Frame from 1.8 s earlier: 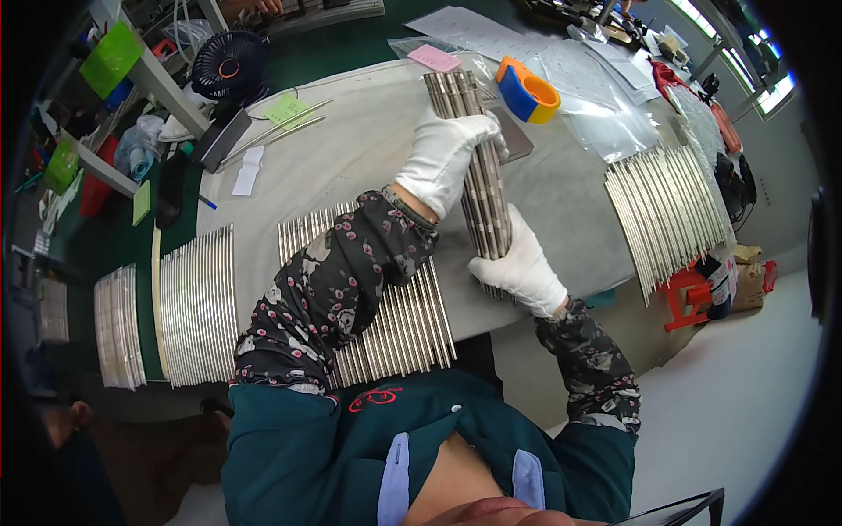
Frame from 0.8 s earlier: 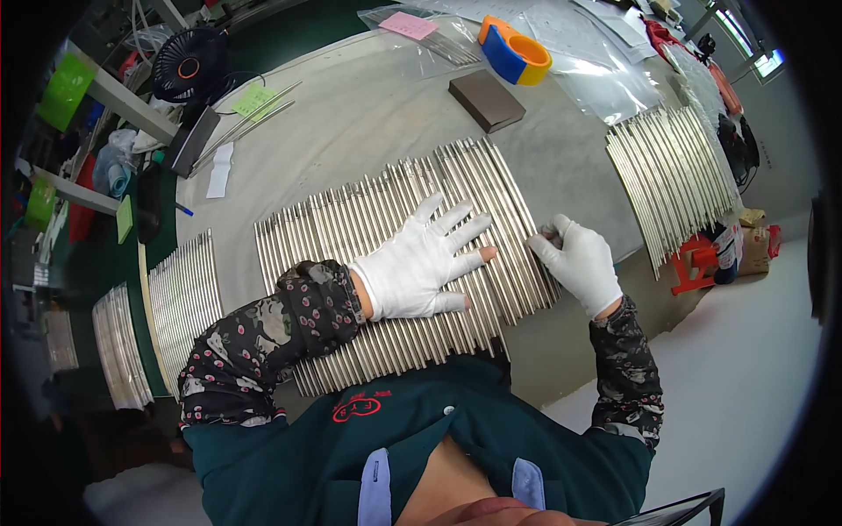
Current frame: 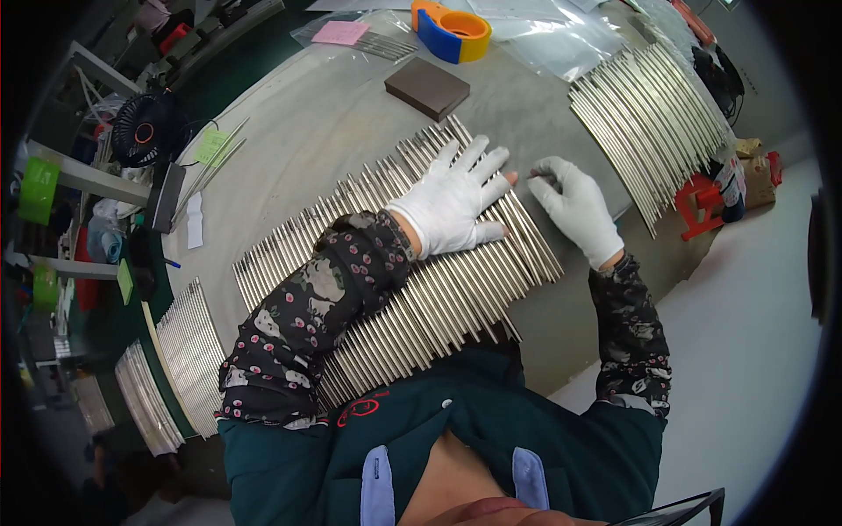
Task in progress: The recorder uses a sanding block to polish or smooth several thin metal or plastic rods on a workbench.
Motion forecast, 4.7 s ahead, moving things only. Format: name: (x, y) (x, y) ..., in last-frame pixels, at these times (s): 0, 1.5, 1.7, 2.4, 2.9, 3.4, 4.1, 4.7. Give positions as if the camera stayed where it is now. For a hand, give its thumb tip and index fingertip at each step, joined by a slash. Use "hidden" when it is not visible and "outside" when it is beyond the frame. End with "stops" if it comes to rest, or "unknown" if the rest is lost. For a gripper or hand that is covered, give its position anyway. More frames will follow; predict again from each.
bundle of shiny metal rods: (487, 217) (478, 214) (487, 203) (505, 194) (494, 206) stops
row of shiny metal rods: (388, 325) (388, 325) (388, 325) (388, 325) (388, 325) (380, 301) (327, 339) (341, 324)
left hand: (501, 231)/(506, 172) (474, 232)/(494, 183) (493, 228)/(512, 181) (529, 209)/(543, 164) (483, 215)/(500, 166) (434, 270)/(456, 216) (312, 339)/(308, 286) (322, 345)/(321, 280)
right hand: (532, 182)/(537, 174) (536, 323)/(569, 264) (552, 270)/(575, 223) (584, 214)/(582, 199) (548, 211)/(542, 195) (564, 296)/(567, 297) (409, 423)/(402, 411) (397, 438)/(381, 424)

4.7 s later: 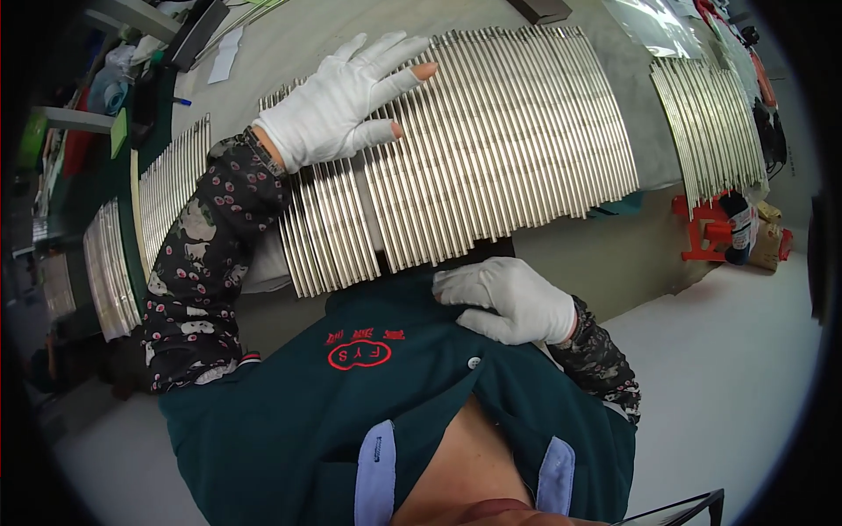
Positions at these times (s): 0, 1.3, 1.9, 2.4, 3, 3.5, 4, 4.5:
row of shiny metal rods: (388, 171) (210, 320) (222, 319) (287, 318) (271, 247) (263, 196) (267, 191) (231, 170)
left hand: (406, 144)/(434, 67) (255, 251)/(257, 191) (264, 254)/(271, 184) (341, 266)/(368, 175) unknown
right hand: (461, 314)/(440, 290) (266, 401)/(239, 373) (262, 400)/(235, 371) (357, 398)/(331, 368) (365, 331)/(334, 295) (343, 315)/(321, 282) (343, 327)/(330, 312) (438, 78)/(446, 27)

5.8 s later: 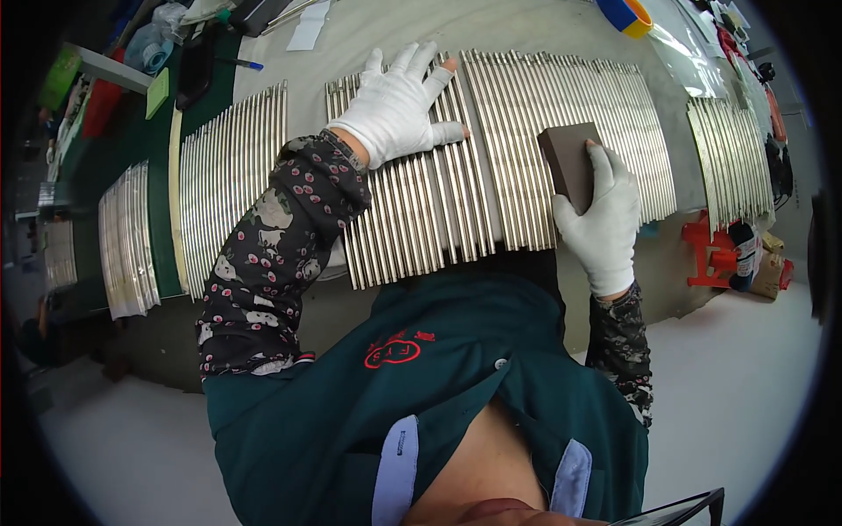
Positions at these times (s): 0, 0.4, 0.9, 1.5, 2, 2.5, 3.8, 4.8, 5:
dark brown sanding block: (572, 163) (514, 265) (495, 273) (537, 286) (647, 256) (603, 261) (716, 244) (732, 226) (728, 221)
bundle of shiny metal rods: (618, 131) (618, 131) (618, 131) (618, 131) (618, 131) (618, 131) (640, 142) (644, 137) (636, 134)
row of shiny metal rods: (441, 168) (436, 170) (430, 171) (454, 163) (475, 157) (494, 149) (655, 175) (660, 136) (655, 124)
right hand: (564, 201)/(592, 139) (500, 308)/(512, 244) (474, 290)/(482, 223) (520, 322)/(536, 258) (617, 292)/(652, 235) (584, 304)/(612, 239) (703, 266)/(721, 233) (722, 243)/(738, 215) (718, 239)/(733, 214)

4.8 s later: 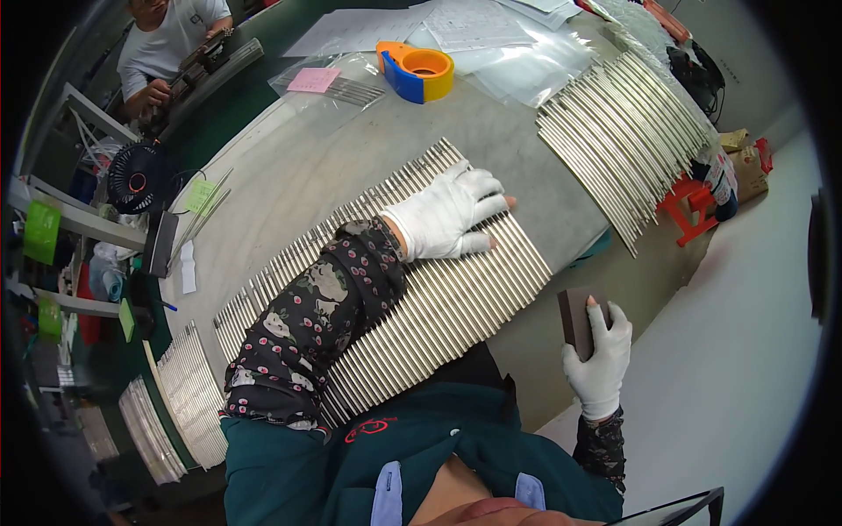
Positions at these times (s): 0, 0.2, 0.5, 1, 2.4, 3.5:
dark brown sanding block: (581, 322) (583, 309) (583, 303) (557, 313) (580, 304) (528, 353)
bundle of shiny metal rods: (471, 234) (467, 231) (474, 232) (478, 233) (490, 234) (490, 234)
row of shiny metal rods: (378, 329) (382, 305) (394, 307) (403, 301) (374, 336) (331, 354)
left hand: (484, 235)/(497, 190) (448, 155)/(444, 117) (454, 168)/(457, 130) (483, 225)/(493, 176) (450, 257)/(464, 194) (378, 306)/(395, 259)
right hand: (573, 346)/(593, 298) (574, 336)/(593, 290) (573, 326)/(591, 282) (555, 342)/(560, 296) (571, 326)/(592, 286) (504, 375)/(513, 337)

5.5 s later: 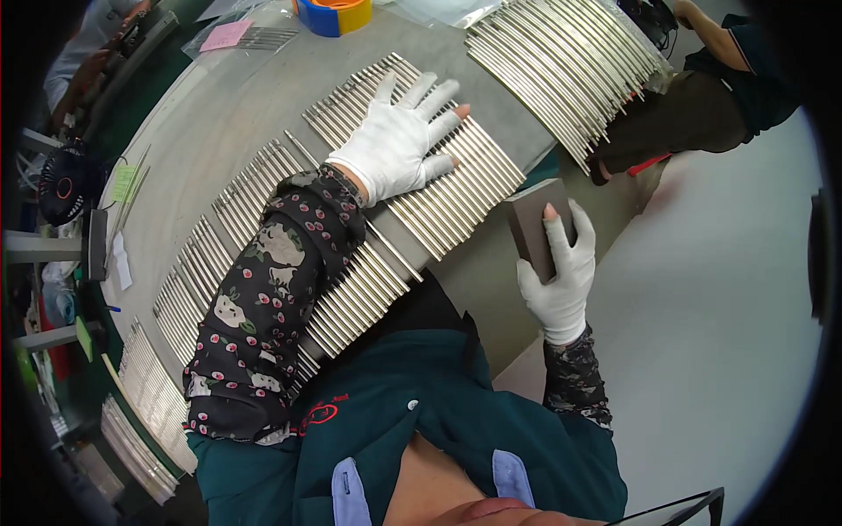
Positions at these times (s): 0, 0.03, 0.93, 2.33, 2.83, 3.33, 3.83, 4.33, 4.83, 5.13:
dark brown sanding block: (539, 226) (538, 222) (526, 238) (521, 237) (493, 235) (509, 230) (537, 227) (538, 243) (439, 342) (391, 359)
row of shiny metal rods: (313, 292) (313, 292) (313, 292) (313, 292) (313, 292) (313, 292) (313, 292) (313, 292) (255, 348) (284, 325)
left hand: (449, 155)/(458, 100) (447, 149)/(449, 92) (435, 143)/(409, 84) (427, 135)/(400, 79) (422, 134)/(395, 79) (441, 130)/(415, 73) (444, 140)/(432, 86) (427, 162)/(426, 95) (264, 333)/(261, 277) (313, 295)/(313, 239)
right hand: (525, 259)/(548, 204) (526, 256)/(544, 201) (521, 258)/(518, 214) (523, 274)/(518, 219) (498, 273)/(489, 217) (511, 268)/(510, 215) (527, 269)/(546, 220) (527, 265)/(547, 230) (436, 360)/(455, 337) (422, 359)/(395, 375)

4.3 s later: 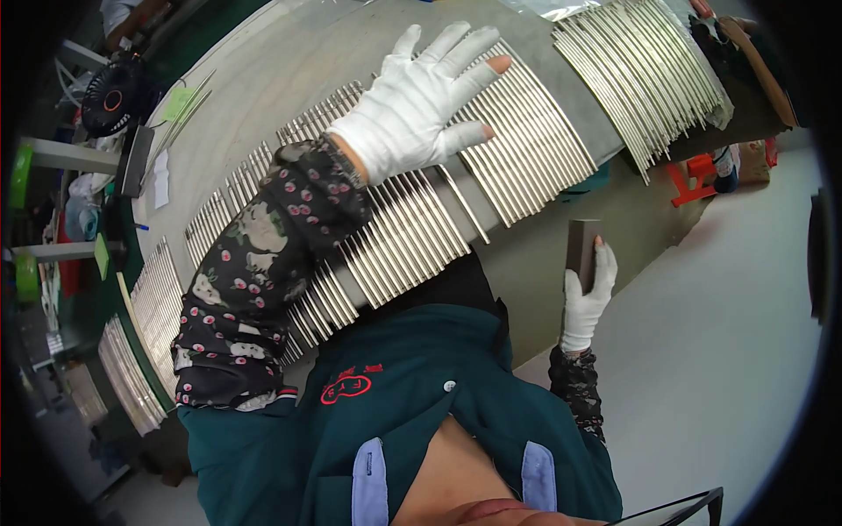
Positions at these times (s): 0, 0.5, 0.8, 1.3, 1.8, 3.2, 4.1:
dark brown sanding block: (583, 254) (462, 352) (400, 359) (424, 351) (355, 360) (361, 430) (265, 436)
row of shiny metal rods: (355, 243) (247, 318) (283, 299) (283, 302) (262, 293) (246, 357) (226, 347)
left hand: (483, 135)/(492, 59) (259, 303)/(265, 238) (322, 268)/(333, 202) (327, 265)/(340, 198) (298, 258)/(306, 196) (248, 378)/(235, 328) (222, 367)/(206, 325)
right hand: (566, 276)/(596, 241) (452, 368)/(486, 353) (436, 364)/(402, 383) (427, 357)/(411, 360) (371, 378)/(350, 384) (373, 428)/(352, 440) (274, 443)/(259, 438)

